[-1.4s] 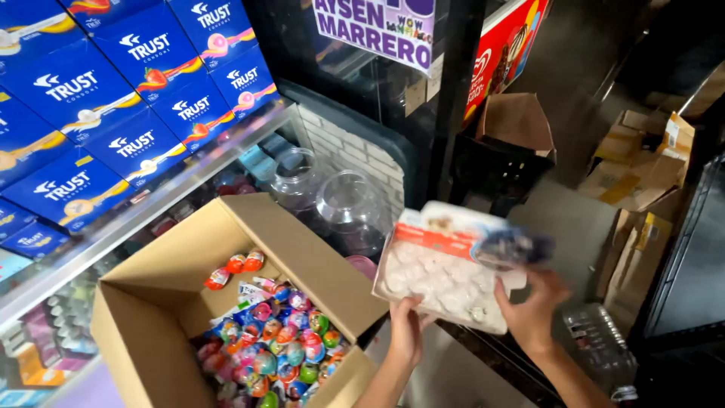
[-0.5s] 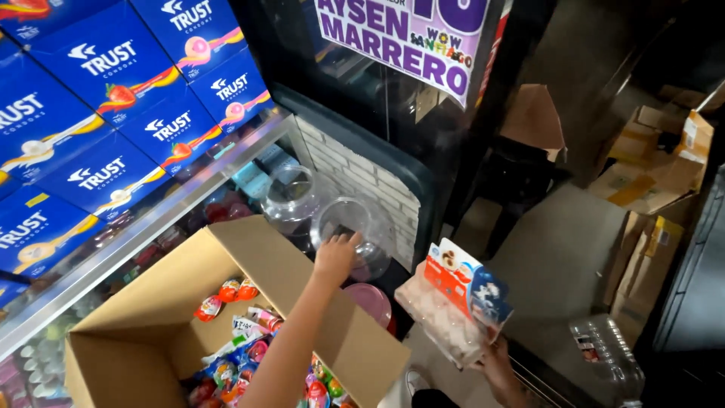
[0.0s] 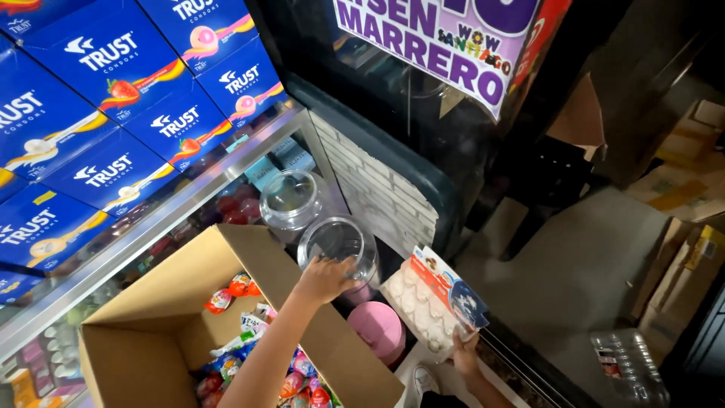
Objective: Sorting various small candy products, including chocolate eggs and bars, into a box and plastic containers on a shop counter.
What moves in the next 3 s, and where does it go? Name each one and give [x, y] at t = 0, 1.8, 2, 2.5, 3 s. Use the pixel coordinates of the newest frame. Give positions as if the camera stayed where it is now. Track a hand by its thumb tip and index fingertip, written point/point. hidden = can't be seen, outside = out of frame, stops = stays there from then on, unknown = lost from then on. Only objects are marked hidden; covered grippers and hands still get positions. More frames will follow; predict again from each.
Kinder Joy display tray: [433, 304] [373, 312] [373, 312] hidden hidden
clear plastic jar with label: [339, 258] [306, 243] [306, 243] hidden hidden
right hand: [456, 330]/[469, 321] outside outside outside outside

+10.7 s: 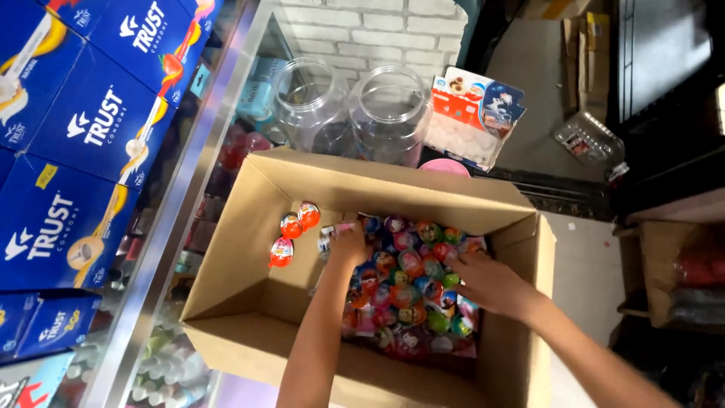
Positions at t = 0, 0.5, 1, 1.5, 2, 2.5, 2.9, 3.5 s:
left hand: [373, 243]/[357, 219] [358, 273]/[350, 261] [338, 269]/[329, 253] [324, 261]/[321, 245] [322, 257]/[319, 246] [318, 257]/[316, 248] [314, 258]/[311, 248] [293, 269]/[291, 262]
right hand: [451, 284]/[448, 260] [385, 272]/[378, 235] [407, 287]/[400, 257] [336, 257]/[323, 236] [381, 269]/[377, 268] [357, 256]/[347, 229] [380, 268]/[374, 261] [386, 271]/[375, 253]

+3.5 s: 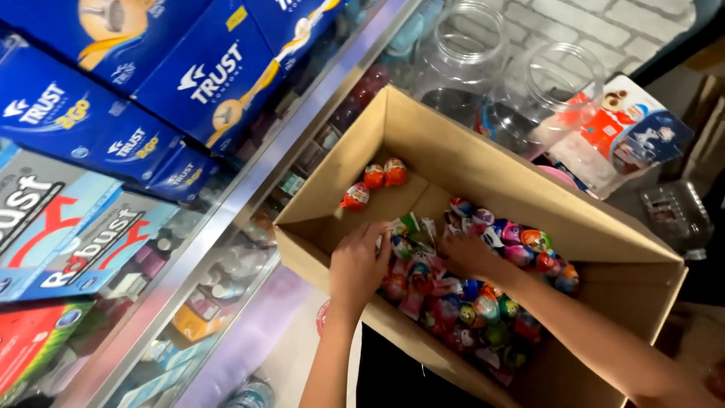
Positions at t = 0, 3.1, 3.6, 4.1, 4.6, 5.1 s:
Kinder Joy display tray: [612, 138] [708, 132] [533, 199] [413, 168] [352, 167] [354, 174]
right hand: [446, 264]/[438, 243] [708, 213]/[692, 208] [629, 260]/[610, 260] [481, 230]/[465, 233] [433, 196]/[422, 191] [419, 174]/[403, 161]

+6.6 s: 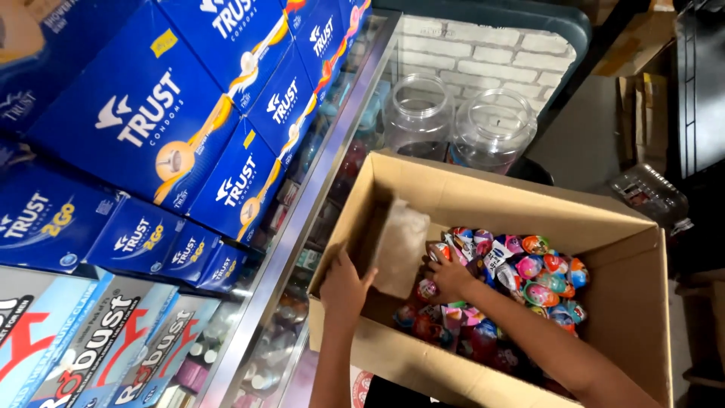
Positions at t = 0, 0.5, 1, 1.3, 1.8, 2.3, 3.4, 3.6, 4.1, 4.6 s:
pink and orange Kinder Joy egg: [426, 290] [427, 281] [429, 270] [426, 251] [396, 233] [389, 228] [382, 221] [387, 226] [417, 243] [385, 210]
pink and orange Kinder Joy egg: [439, 252] [439, 252] [439, 252] [439, 252] [439, 252] [438, 242] [398, 260] [408, 254] [466, 251] [446, 253]
left hand: [376, 271]/[343, 253] [376, 267]/[367, 259] [392, 266]/[382, 251] [433, 269]/[422, 229] [411, 249]/[393, 219] [408, 242]/[383, 216] [402, 236]/[378, 213] [407, 242]/[385, 215] [424, 266]/[410, 238] [399, 231]/[367, 212]
right hand: [432, 303]/[428, 275] [425, 297]/[423, 268] [427, 287]/[426, 263] [430, 260]/[422, 242] [442, 268]/[449, 238] [445, 266]/[450, 241] [394, 278]/[386, 254] [411, 259]/[409, 241] [463, 271]/[457, 249] [442, 271]/[444, 246]

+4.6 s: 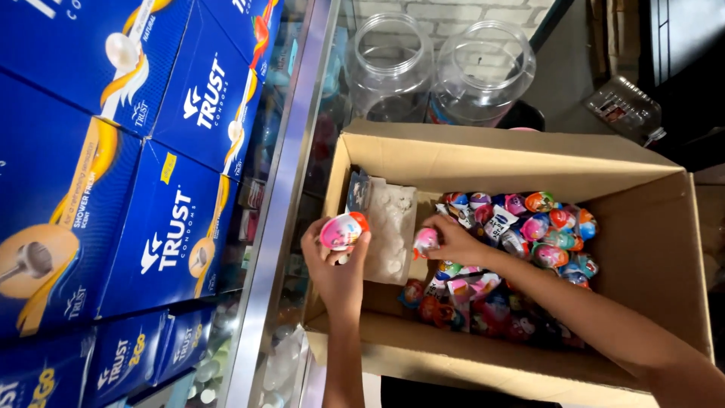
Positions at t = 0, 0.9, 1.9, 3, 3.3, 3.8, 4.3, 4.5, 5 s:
pink and orange Kinder Joy egg: [343, 231] [262, 187] [334, 235] [344, 222] [343, 226] [343, 226] [343, 226] [351, 226] [361, 226]
pink and orange Kinder Joy egg: [426, 240] [374, 195] [367, 197] [367, 197] [367, 197] [365, 202] [359, 205] stops
left hand: [368, 235]/[328, 219] [356, 231]/[316, 216] [390, 246]/[353, 213] [333, 234]/[325, 222] [335, 235]/[328, 224] [338, 236]/[334, 226] [341, 238]/[339, 228] [359, 229]/[357, 221] [363, 237]/[362, 231]
right hand: [425, 254]/[423, 226] [387, 201]/[374, 185] [386, 243]/[374, 211] [376, 229]/[363, 218] [379, 223]/[370, 201] [381, 210]/[372, 191] [372, 216]/[367, 193] [370, 217]/[360, 191] [371, 219]/[368, 205]

